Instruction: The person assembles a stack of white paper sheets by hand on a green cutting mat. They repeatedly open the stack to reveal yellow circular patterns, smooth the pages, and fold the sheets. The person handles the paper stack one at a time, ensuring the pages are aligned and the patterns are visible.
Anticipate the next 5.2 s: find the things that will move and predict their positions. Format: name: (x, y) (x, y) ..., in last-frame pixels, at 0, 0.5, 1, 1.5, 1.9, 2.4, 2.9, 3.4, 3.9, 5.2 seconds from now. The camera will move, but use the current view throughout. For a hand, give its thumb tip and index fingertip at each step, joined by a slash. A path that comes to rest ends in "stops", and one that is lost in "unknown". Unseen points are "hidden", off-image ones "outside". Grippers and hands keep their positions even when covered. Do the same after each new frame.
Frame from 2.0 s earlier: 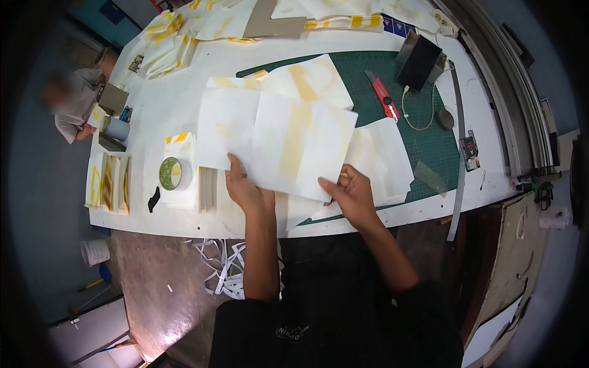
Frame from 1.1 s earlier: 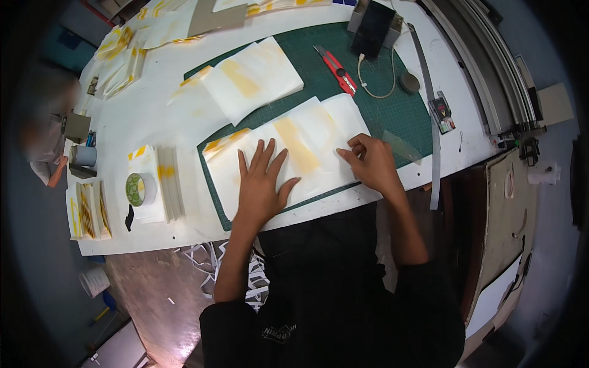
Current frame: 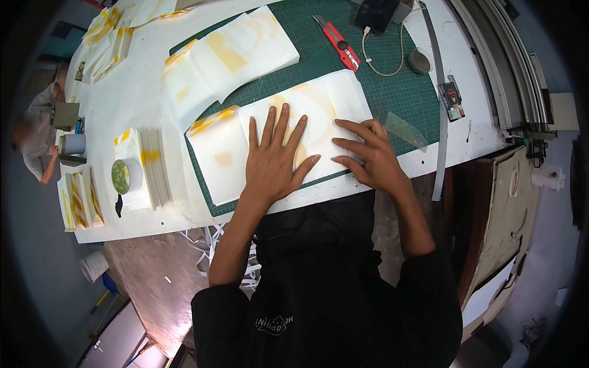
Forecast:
clear plastic scraper: (406, 130) (406, 130) (406, 130) (406, 130) (406, 130) (406, 130) (406, 130) (406, 130) (342, 137) (318, 143)
right hand: (339, 159)/(337, 143) (339, 159)/(337, 141) (345, 155)/(340, 140) (348, 160)/(342, 142) (336, 132)/(337, 110) (321, 112)/(332, 79) (320, 90)/(338, 64) (378, 131)/(396, 108) (352, 149)/(353, 134) (330, 152)/(327, 134)

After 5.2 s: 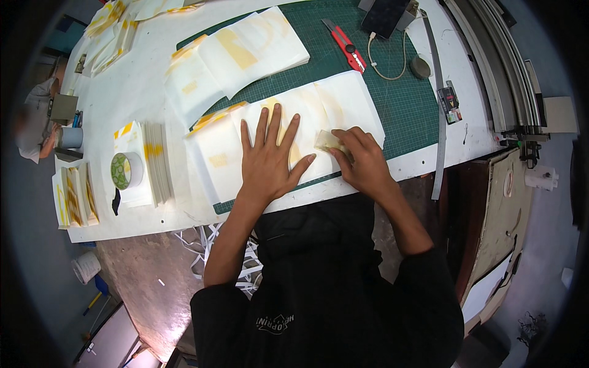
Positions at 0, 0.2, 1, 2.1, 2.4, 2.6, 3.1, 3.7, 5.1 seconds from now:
clear plastic scraper: (328, 141) (331, 141) (333, 145) (311, 96) (308, 109) (329, 140) (327, 134) (398, 106) (405, 116)
right hand: (336, 151)/(334, 133) (338, 152)/(338, 134) (339, 155)/(340, 137) (318, 104)/(316, 86) (325, 111)/(317, 109) (348, 140)/(340, 137) (341, 142)/(333, 134) (380, 119)/(385, 116) (344, 142)/(358, 137)

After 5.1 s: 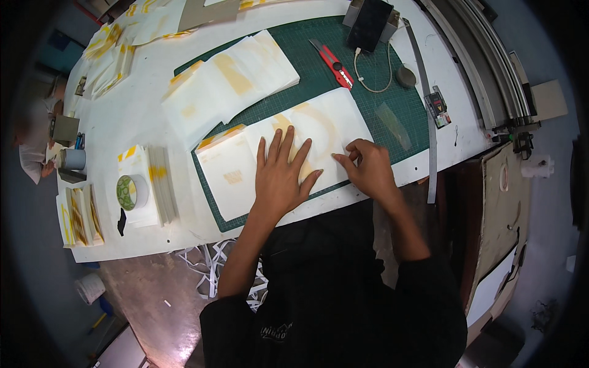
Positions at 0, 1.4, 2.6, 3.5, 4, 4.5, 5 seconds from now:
left hand: (316, 170)/(309, 140) (290, 158)/(283, 132) (291, 159)/(285, 140) (294, 158)/(286, 147) (292, 159)/(285, 143) (258, 163)/(239, 131) (281, 163)/(282, 161)
right hand: (337, 156)/(350, 150) (317, 168)/(309, 143) (330, 160)/(340, 144) (301, 191)/(308, 170) (347, 164)/(381, 150) (327, 169)/(335, 161) (305, 187)/(306, 170)

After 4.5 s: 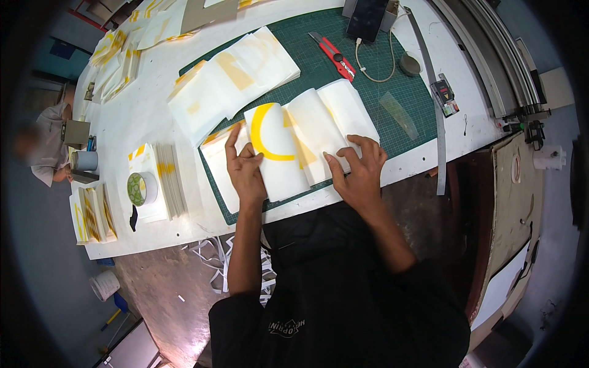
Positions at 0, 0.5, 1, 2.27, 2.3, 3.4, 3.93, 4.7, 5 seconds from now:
left hand: (262, 156)/(243, 125) (285, 156)/(286, 154) (274, 153)/(244, 126) (274, 154)/(280, 145) (274, 153)/(280, 145) (278, 152)/(267, 140) (269, 154)/(267, 140) (268, 157)/(277, 150) (269, 158)/(274, 153)
right hand: (331, 161)/(339, 152) (308, 179)/(308, 162) (348, 148)/(367, 134) (353, 150)/(365, 138) (353, 148)/(369, 136) (340, 150)/(358, 140) (328, 165)/(364, 138) (319, 170)/(335, 149) (294, 186)/(308, 160)

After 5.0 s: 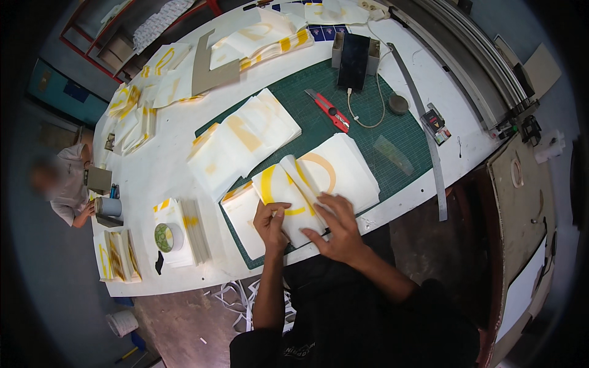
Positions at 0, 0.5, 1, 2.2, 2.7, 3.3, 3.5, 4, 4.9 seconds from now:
left hand: (281, 209)/(286, 205) (280, 203)/(259, 187) (280, 206)/(252, 184) (282, 206)/(265, 185) (291, 206)/(292, 199) (294, 205)/(293, 206) (292, 206)/(294, 203) (290, 207)/(295, 201) (285, 204)/(294, 199)
right hand: (305, 232)/(315, 209) (356, 188)/(370, 174) (389, 127)/(398, 120) (360, 177)/(375, 168) (339, 200)/(354, 181) (319, 203)/(330, 189) (314, 199)/(321, 185) (320, 196)/(320, 188) (313, 202)/(315, 190)

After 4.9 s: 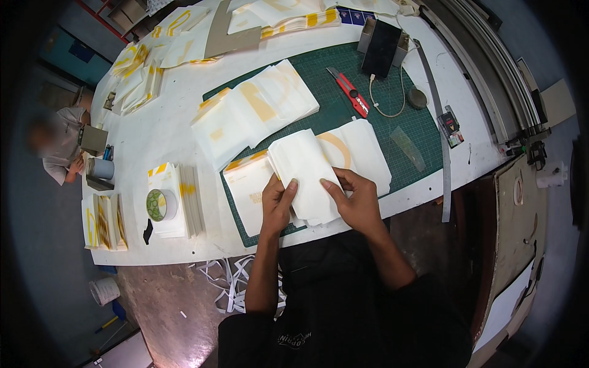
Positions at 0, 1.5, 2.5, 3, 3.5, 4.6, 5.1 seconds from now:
left hand: (294, 181)/(302, 177) (285, 179)/(286, 166) (285, 179)/(287, 166) (285, 179)/(288, 166) (258, 183)/(266, 179) (261, 183)/(271, 176) (268, 184)/(276, 174)
right hand: (324, 183)/(327, 171) (354, 168)/(332, 172) (334, 184)/(333, 174) (335, 182)/(337, 171) (352, 174)/(354, 163) stops

